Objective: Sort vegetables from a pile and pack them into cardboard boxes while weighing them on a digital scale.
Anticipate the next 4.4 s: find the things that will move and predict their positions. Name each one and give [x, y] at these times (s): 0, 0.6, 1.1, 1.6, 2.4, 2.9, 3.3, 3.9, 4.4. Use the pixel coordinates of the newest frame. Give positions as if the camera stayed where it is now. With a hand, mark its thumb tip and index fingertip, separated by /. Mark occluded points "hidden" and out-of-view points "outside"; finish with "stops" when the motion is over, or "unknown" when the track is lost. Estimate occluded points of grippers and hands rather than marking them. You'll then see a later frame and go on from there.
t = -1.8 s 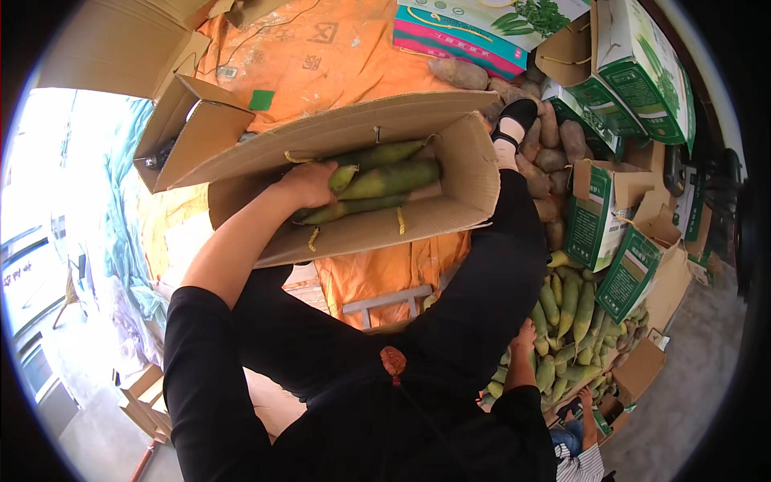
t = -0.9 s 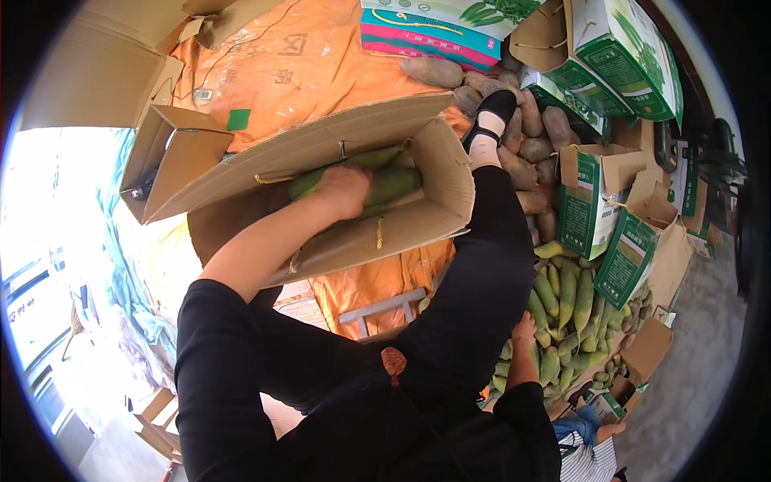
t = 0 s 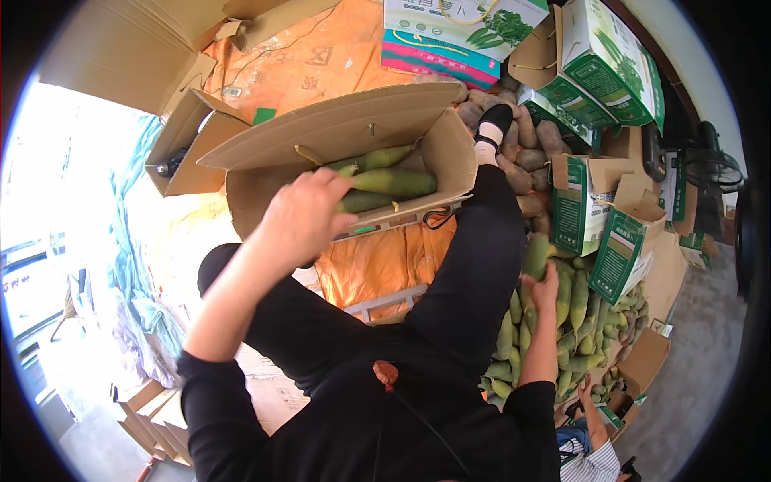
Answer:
green radish: [536, 255] [327, 162] [299, 197] [318, 207] stops
green radish: hidden hidden hidden hidden [473, 316] [496, 299] [555, 194] [359, 170] [342, 156]
left hand: [351, 220]/[350, 181] [347, 228]/[342, 218] [342, 224]/[335, 217] [338, 222]/[329, 219] [336, 228]/[328, 218] [343, 230]/[336, 226] [343, 229]/[337, 224] [337, 227]/[334, 218] [340, 225]/[332, 219]
right hand: [527, 278]/[545, 261] [372, 196]/[359, 142] [309, 199]/[303, 170] [529, 262]/[535, 255] [467, 318]/[479, 320] [485, 305]/[503, 298] [547, 232]/[585, 200] [316, 204]/[307, 184] [535, 244]/[543, 234]

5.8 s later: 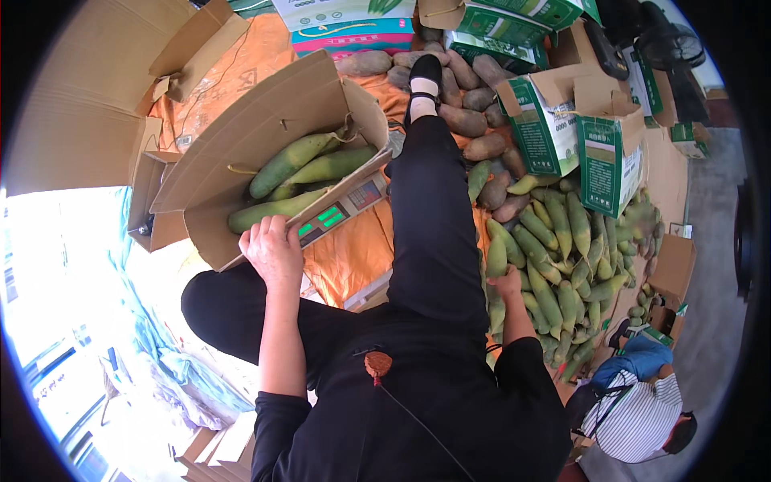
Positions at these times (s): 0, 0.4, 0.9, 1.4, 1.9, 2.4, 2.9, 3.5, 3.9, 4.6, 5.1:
green radish: [496, 257] [489, 126] [270, 173] [332, 174] stops
green radish: [560, 225] [560, 225] [560, 225] [560, 225] [560, 225] [560, 225] [550, 223] [530, 220] [532, 139] [504, 157] [516, 165]
left hand: [293, 227]/[284, 223] [295, 226]/[288, 225] [293, 224]/[285, 222] [291, 223]/[281, 219] [286, 225]/[275, 217] [293, 220]/[283, 216] [295, 228]/[287, 225] [300, 225]/[292, 222] [293, 223]/[284, 217] [267, 225]/[259, 221] [262, 227]/[258, 222]
right hand: [490, 281]/[505, 267] [486, 166]/[506, 123] [315, 162]/[297, 142] [503, 154]/[508, 145] [562, 259]/[565, 255] [561, 261]/[570, 262] [554, 245]/[547, 252] [553, 212]/[553, 206] [585, 143]/[581, 132] [549, 132]/[545, 124] [542, 159]/[541, 155]

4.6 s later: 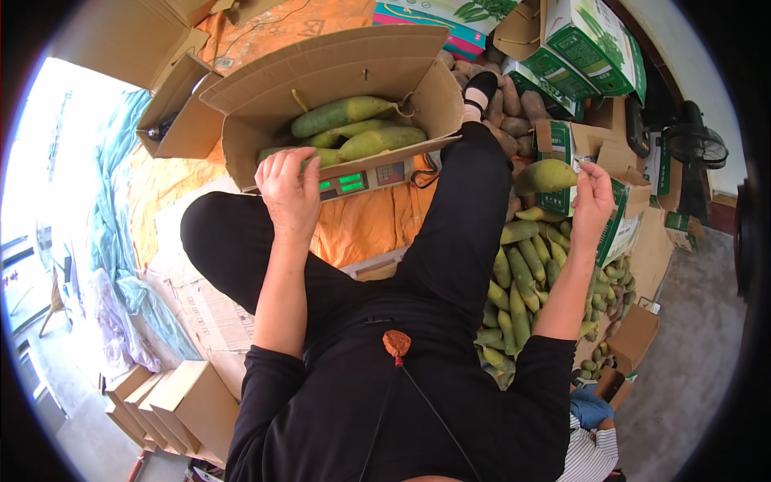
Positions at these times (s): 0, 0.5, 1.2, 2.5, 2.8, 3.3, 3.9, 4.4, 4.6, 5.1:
open cardboard produce box: [335, 114] [335, 114] [335, 114] [324, 112] [248, 95] [163, 249] [229, 333] [231, 326] [234, 328] [283, 338]
green radish: [546, 177] [538, 191] [516, 231] hidden hidden hidden hidden hidden hidden hidden
left hand: [315, 160]/[310, 153] [309, 160]/[307, 154] [295, 164]/[294, 155] [235, 136]/[222, 143] [169, 148]/[166, 153] [139, 249]/[139, 245] [277, 185]/[272, 180] [223, 201]/[220, 193] [206, 197]/[204, 189] [171, 168]/[167, 157]
right hand: [584, 171]/[583, 164] [561, 195]/[560, 191] [543, 236]/[548, 229] [444, 95]/[452, 97] [375, 53]/[390, 53] [217, 192]/[219, 187] [225, 250]/[225, 246] [207, 150]/[209, 148] [421, 103]/[418, 95] [479, 249]/[486, 245]

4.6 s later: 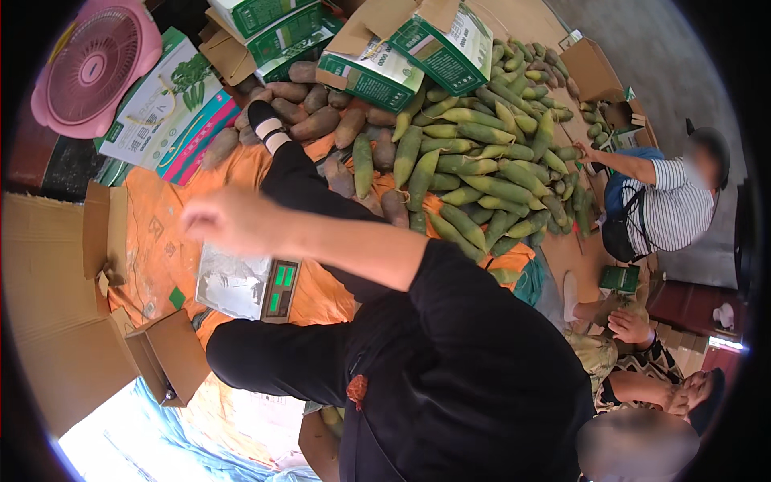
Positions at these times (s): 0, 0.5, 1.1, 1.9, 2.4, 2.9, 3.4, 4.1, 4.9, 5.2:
open cardboard produce box: [323, 440] [329, 423] [329, 423] [329, 423] [329, 423] [329, 423] hidden hidden hidden hidden
green and white produce box: [443, 46] [443, 46] [443, 46] [454, 56] [424, 41] [256, 74] [171, 197] [204, 240] [202, 255] [201, 255]
left hand: [229, 390]/[224, 387] [189, 403]/[182, 400] [189, 325]/[183, 316] [200, 317]/[195, 307] [201, 324]/[195, 316] [200, 342]/[193, 332] [193, 359]/[185, 349] [261, 288]/[249, 272] [234, 319]/[228, 308] [237, 303]/[232, 297]
right hand: [196, 237]/[194, 232] [405, 195]/[408, 185] [414, 114]/[411, 108] [444, 49]/[440, 48] outside outside [182, 263]/[180, 256] [288, 352]/[273, 349] [414, 174]/[425, 174] [415, 178]/[427, 172]

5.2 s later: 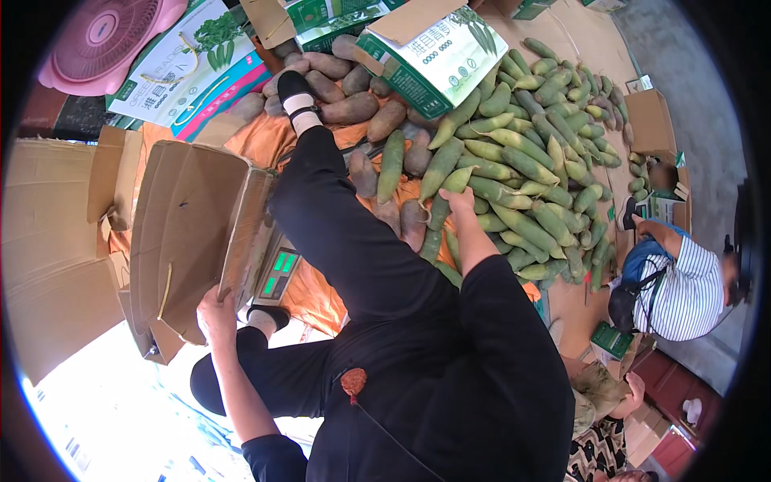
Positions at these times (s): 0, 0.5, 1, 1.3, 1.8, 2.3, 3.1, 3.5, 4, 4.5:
green radish: [449, 190] [411, 91] [201, 235] [214, 226] [233, 214] stops
green radish: hidden hidden hidden hidden [440, 179] [413, 181] [396, 174] [332, 82] [219, 236] hidden
right hand: [442, 190]/[456, 186] [405, 124]/[410, 74] [209, 239]/[188, 234] [229, 238]/[217, 230] [352, 171]/[348, 163] [413, 217]/[410, 208] [407, 182]/[399, 167] [332, 120]/[341, 74] [208, 247]/[199, 238] [420, 174]/[423, 165]

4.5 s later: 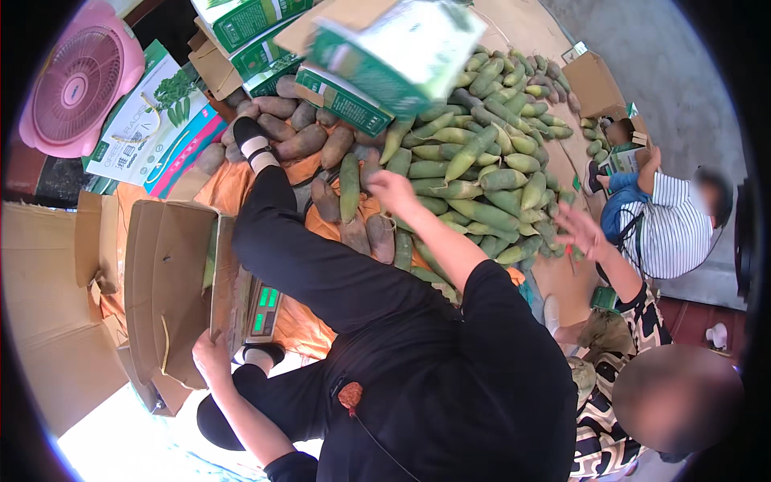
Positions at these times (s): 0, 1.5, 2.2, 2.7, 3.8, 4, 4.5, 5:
green radish: hidden [349, 113] [208, 306] hidden [228, 313] stops
green radish: hidden hidden hidden hidden hidden [437, 148] [334, 142] [184, 297]
left hand: [223, 331]/[218, 327] [226, 333]/[220, 328] [231, 331]/[227, 327] [227, 335]/[223, 330] [232, 342]/[228, 342] [233, 346]/[231, 345] stops
right hand: [377, 186]/[378, 178] [366, 166]/[352, 130] [209, 285]/[198, 288] [295, 162]/[288, 150] [424, 181]/[421, 177] [442, 147]/[438, 143] [365, 89]/[365, 106] [147, 284]/[152, 288]

